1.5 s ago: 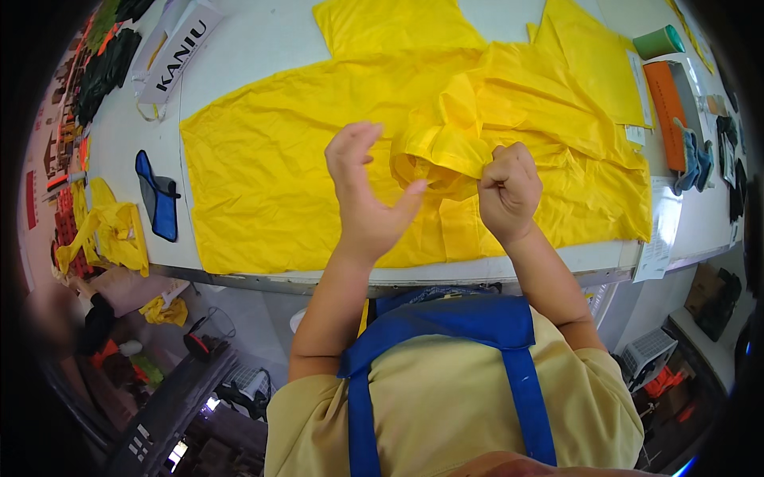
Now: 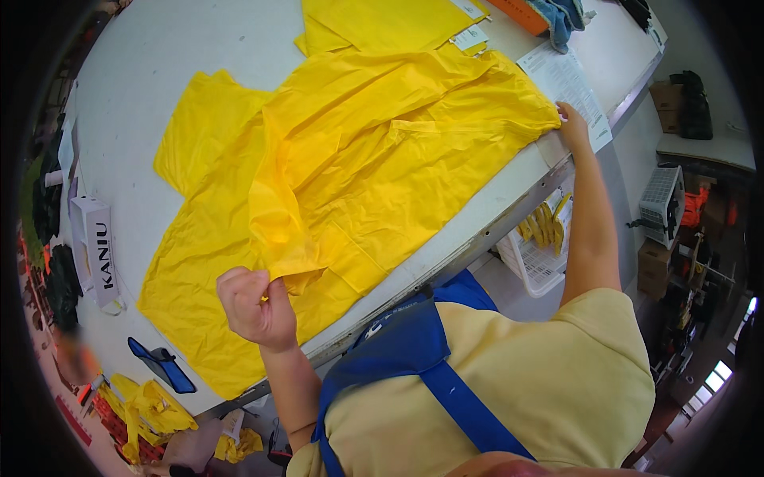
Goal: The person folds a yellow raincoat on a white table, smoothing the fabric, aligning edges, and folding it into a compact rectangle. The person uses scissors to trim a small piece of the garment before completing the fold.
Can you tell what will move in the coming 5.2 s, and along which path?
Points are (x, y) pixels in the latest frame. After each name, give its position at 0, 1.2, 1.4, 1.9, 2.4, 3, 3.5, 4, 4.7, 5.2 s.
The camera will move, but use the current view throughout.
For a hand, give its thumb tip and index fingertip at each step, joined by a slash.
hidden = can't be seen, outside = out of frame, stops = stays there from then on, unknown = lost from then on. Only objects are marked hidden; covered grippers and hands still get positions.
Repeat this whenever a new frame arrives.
yellow raincoat: (346, 203) (258, 268) (257, 264) (312, 216) (290, 230) (302, 231) (276, 234) (289, 231) (316, 275) (354, 240)
small thread-snip scissors: hidden (334, 258) (345, 242) (460, 96) (508, 41) stops
left hand: (269, 273)/(266, 276) (299, 278)/(289, 291) (298, 278)/(289, 290) (244, 255)/(237, 244) (214, 256)/(225, 240) (199, 267)/(199, 269) (177, 234)/(177, 241) (190, 211)/(186, 210) (300, 354)/(295, 351) (329, 310)/(301, 292)
right hand: (564, 117)/(565, 102) (339, 277)/(318, 251) (347, 256)/(329, 232) (491, 23)/(505, 15) (269, 279)/(247, 258) (344, 66)/(338, 60) (329, 48)/(334, 44) (341, 56)/(334, 47) (471, 190)/(468, 190) (483, 68)/(472, 62)

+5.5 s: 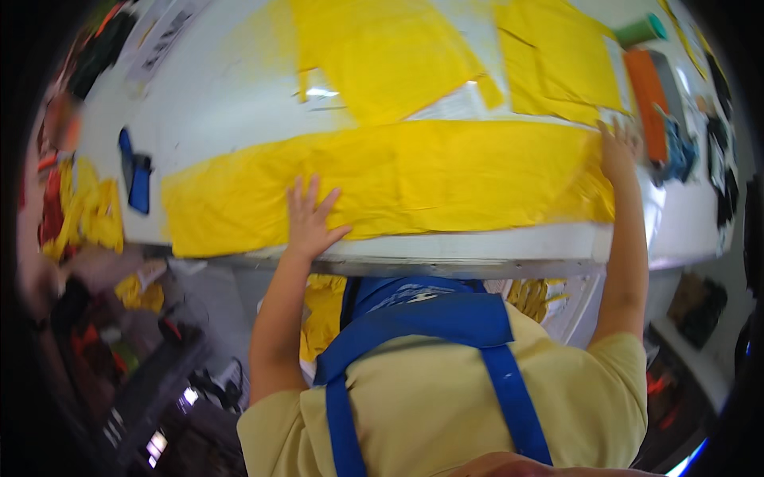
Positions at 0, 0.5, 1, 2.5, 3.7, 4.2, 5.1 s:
yellow raincoat: (400, 181) (323, 187) (303, 182) (554, 158) (452, 179) (518, 185) (549, 188)
small thread-snip scissors: (631, 146) (631, 146) (631, 146) (631, 146) (631, 146) (623, 154) (600, 179)
left hand: (347, 227)/(338, 191) (253, 220)/(240, 200) (171, 229)/(172, 230) (624, 221)/(625, 207) (285, 243)/(290, 207) (560, 186)/(579, 171) (580, 171)/(579, 164)
right hand: (608, 152)/(602, 122) (412, 195)/(405, 167) unknown

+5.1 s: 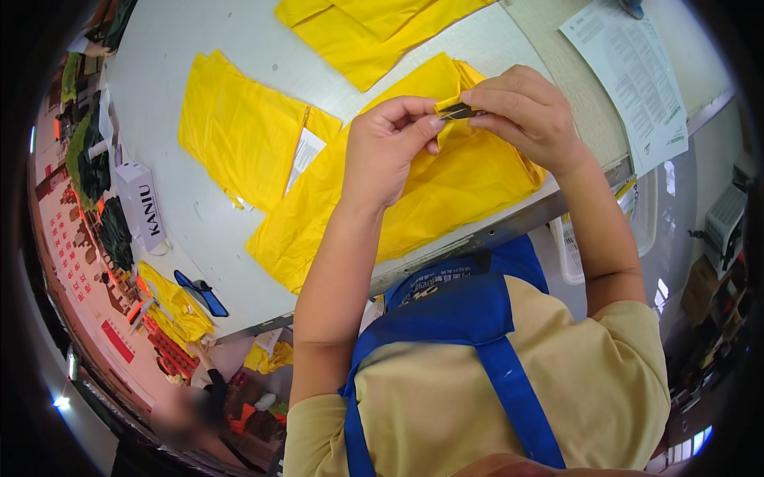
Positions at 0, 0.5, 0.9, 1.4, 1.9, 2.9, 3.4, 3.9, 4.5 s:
yellow raincoat: (400, 185) (387, 187) (385, 186) (390, 183) (395, 194) (373, 199) (359, 202) (367, 202) (357, 207)
small thread-snip scissors: (468, 112) (481, 123) (497, 124) (554, 66) stops
left hand: (439, 121)/(438, 108) (438, 123)/(432, 119) (451, 128)/(444, 131) (467, 128)/(464, 126) (402, 103)/(396, 100) (325, 280)/(292, 269) (333, 250)/(300, 232) (332, 252)/(301, 231) (286, 254)/(285, 244)
right hand: (478, 118)/(472, 99) (485, 134)/(484, 107) (491, 136)/(493, 107) (512, 127)/(519, 106) (475, 108)/(465, 95) (501, 94)/(509, 99) (423, 132)/(421, 95) (454, 120)/(456, 82) (345, 210)/(345, 169)

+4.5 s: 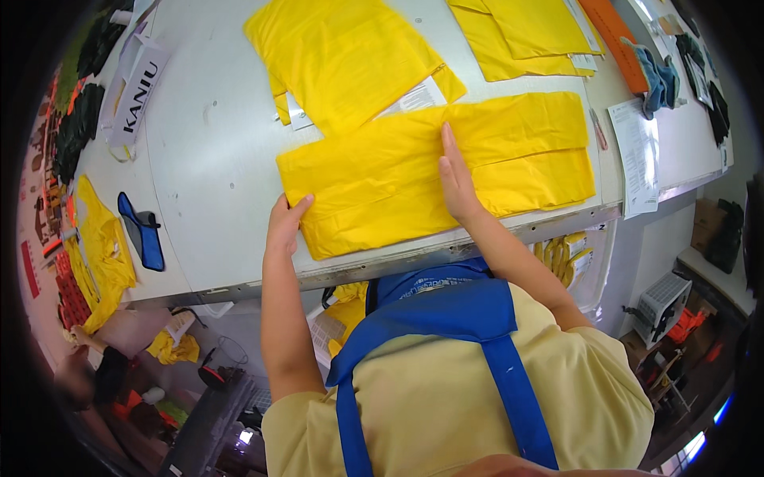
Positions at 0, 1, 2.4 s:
yellow raincoat: (436, 167) (520, 145) (505, 177)
left hand: (309, 197)/(304, 190) (468, 209)/(468, 166) (482, 212)/(479, 197)
right hand: (441, 159)/(448, 128) (462, 162)/(466, 134) (553, 186)/(535, 156)

